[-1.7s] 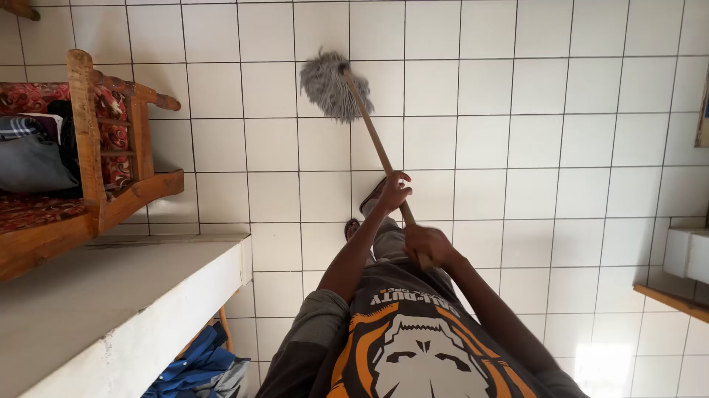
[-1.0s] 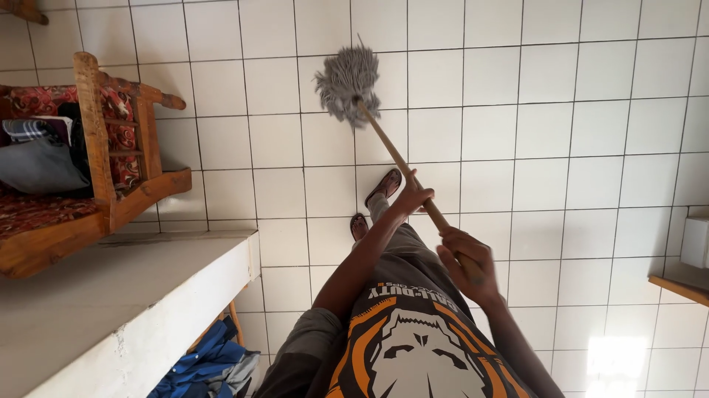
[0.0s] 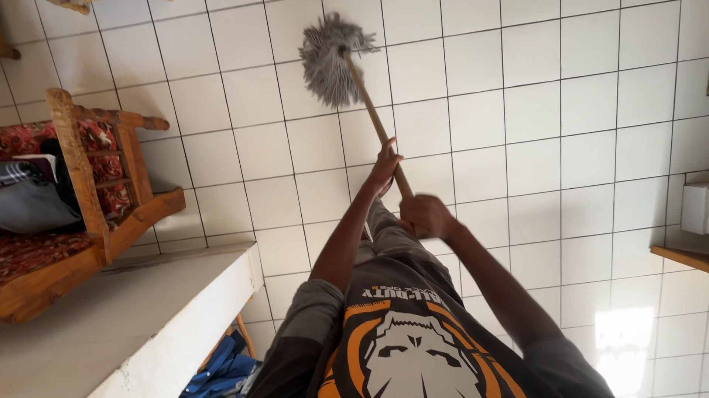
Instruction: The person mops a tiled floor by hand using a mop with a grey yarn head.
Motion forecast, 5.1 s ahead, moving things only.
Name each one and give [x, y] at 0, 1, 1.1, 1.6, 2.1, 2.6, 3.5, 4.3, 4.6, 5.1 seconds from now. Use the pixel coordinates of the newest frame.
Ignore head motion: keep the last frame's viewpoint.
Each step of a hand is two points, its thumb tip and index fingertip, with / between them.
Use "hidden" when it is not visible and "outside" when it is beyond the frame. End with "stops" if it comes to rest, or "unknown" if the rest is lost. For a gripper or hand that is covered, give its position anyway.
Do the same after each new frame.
grey yarn mop with wooden handle: [370, 109] [420, 156] [419, 146] [433, 114] [453, 189] [418, 197] [328, 220] [412, 277] [414, 253] [386, 215]
left hand: [402, 156]/[396, 138] [441, 216]/[443, 196] [429, 202]/[431, 184] [440, 176]/[447, 182] [485, 206]/[484, 209] [467, 215]/[458, 223] [380, 223]/[379, 221] [430, 259]/[431, 249] [432, 247]/[432, 235] [434, 269]/[438, 268]
right hand: [398, 219]/[409, 219] [415, 262]/[425, 276] [399, 249]/[407, 258] [408, 215]/[412, 216] [543, 289]/[526, 293] [572, 294]/[551, 304] [431, 252]/[440, 266] [499, 380]/[505, 388] [467, 373]/[481, 381] [422, 311]/[424, 315]

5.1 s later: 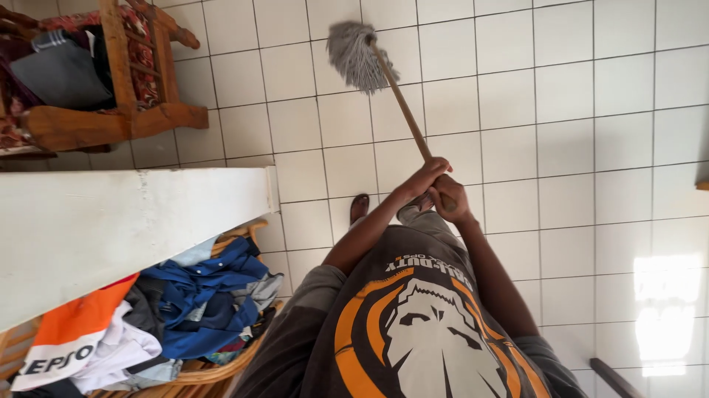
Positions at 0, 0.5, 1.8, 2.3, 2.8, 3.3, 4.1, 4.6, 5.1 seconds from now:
grey yarn mop with wooden handle: [400, 99] [378, 132] [332, 129] [319, 122] [348, 183] [341, 186] [319, 171] [334, 178] [337, 172]
left hand: [446, 166]/[450, 171] [424, 195]/[424, 190] [389, 170]/[381, 174] [387, 162]/[380, 171] [390, 196]/[384, 196] [377, 193]/[374, 196] [362, 181]/[364, 189] [375, 190]/[375, 196] [383, 188]/[384, 195]
right hand: [431, 189]/[433, 193] [419, 226]/[414, 228] [412, 211]/[402, 215] [403, 180]/[391, 182] [450, 253]/[437, 265] [412, 263]/[416, 276] [398, 231]/[390, 237] [413, 246]/[410, 258] [417, 229]/[419, 241]

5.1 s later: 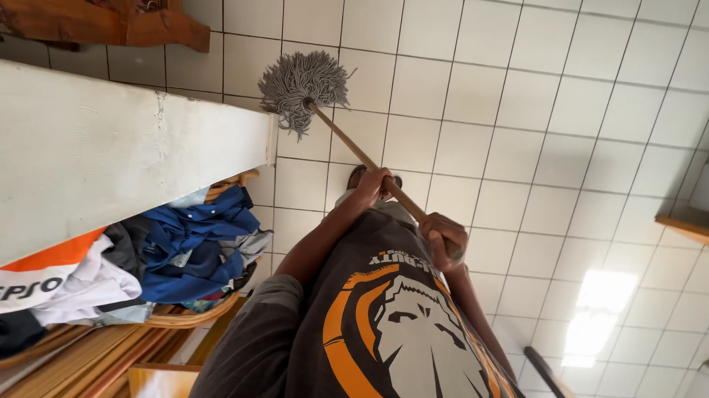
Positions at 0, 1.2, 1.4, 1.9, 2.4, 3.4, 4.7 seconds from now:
grey yarn mop with wooden handle: [351, 146] [241, 28] [254, 47] [314, 90] [360, 115] [369, 15] [377, 118]
left hand: [390, 173]/[390, 180] [295, 73]/[284, 79] [310, 99]/[293, 101] [362, 119]/[354, 133] [391, 145]/[389, 152] [393, 99]/[393, 108] [389, 155]/[384, 164]
right hand: [430, 230]/[428, 242] [282, 95]/[285, 97] [302, 134]/[306, 134] [395, 157]/[391, 167] [388, 195]/[383, 210] [363, 114]/[364, 117] [352, 226]/[348, 238]

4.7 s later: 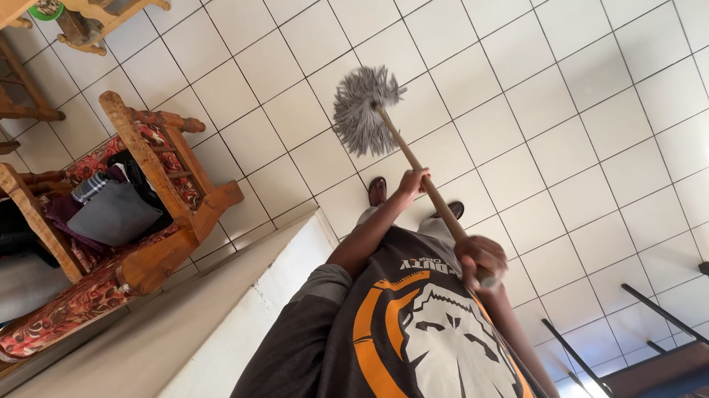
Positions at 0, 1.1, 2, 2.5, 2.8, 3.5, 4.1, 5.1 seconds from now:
grey yarn mop with wooden handle: [407, 151] [460, 145] [512, 132] [495, 65] [482, 26] [542, 63] [570, 89] [527, 27]
left hand: [429, 168]/[431, 177] [486, 165]/[486, 178] [508, 147]/[508, 151] [479, 89]/[484, 91] [492, 79]/[493, 81] [560, 84]/[562, 95] [552, 112]/[552, 117] [530, 77]/[529, 91]
right hand: [463, 252]/[466, 264] [546, 219]/[540, 220] [606, 214]/[617, 223] [564, 136]/[579, 142] [545, 97]/[548, 102] [690, 92]/[678, 102] outside [580, 95]/[585, 101]

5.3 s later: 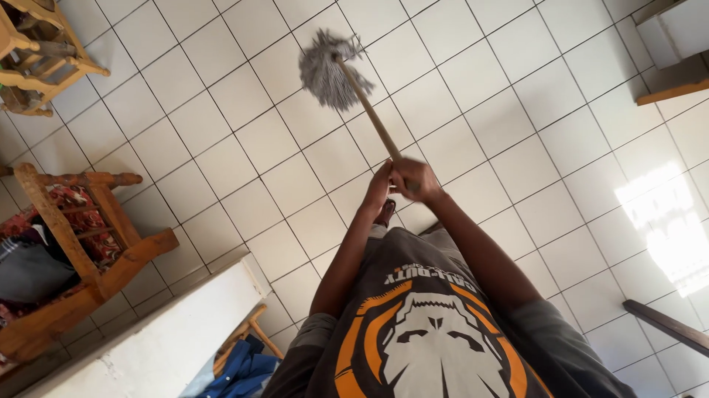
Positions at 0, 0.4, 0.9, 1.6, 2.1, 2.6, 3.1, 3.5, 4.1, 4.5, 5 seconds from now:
grey yarn mop with wooden handle: [367, 106] [395, 113] [442, 143] [438, 127] [385, 54] [380, 44] [427, 76] [432, 73] [407, 52] [388, 6] [413, 49]
left hand: [389, 162]/[401, 168] [432, 163]/[433, 170] [483, 171]/[486, 183] [465, 147]/[467, 153] [417, 91]/[427, 101] [423, 89]/[433, 103] [446, 101]/[451, 113] [449, 96]/[453, 106] [421, 86]/[424, 92] [418, 81]/[427, 90] [440, 97]/[444, 113]
right hand: [393, 172]/[396, 175] [442, 181]/[439, 176] [520, 207]/[518, 213] [513, 187]/[522, 199] [442, 125]/[445, 128] [450, 112]/[451, 118] [506, 84]/[493, 99] [516, 70]/[515, 101] [437, 117]/[446, 130] [413, 87]/[416, 88] [456, 125]/[455, 128]

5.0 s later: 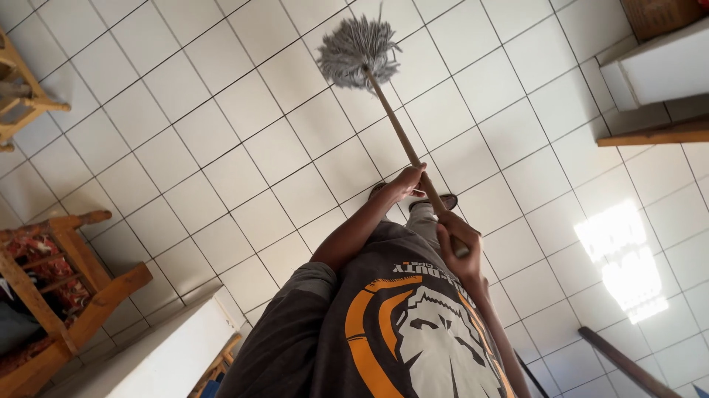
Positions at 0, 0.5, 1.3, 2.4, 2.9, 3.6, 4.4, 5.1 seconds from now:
grey yarn mop with wooden handle: [399, 129] [437, 170] [460, 130] [497, 120] [514, 101] outside [578, 62] [598, 33]
left hand: [425, 165]/[429, 181] [456, 193]/[454, 198] [466, 146]/[466, 150] [506, 144]/[508, 161] [509, 119]/[509, 124] [494, 44]/[498, 49] [567, 101]/[564, 112] [583, 63]/[583, 70]
right hand: [439, 227]/[438, 228] [479, 262]/[483, 269] [494, 221]/[509, 227] [574, 205]/[581, 206] [602, 181]/[604, 194] [546, 69]/[549, 72] outside/[701, 107] [691, 100]/[692, 111]

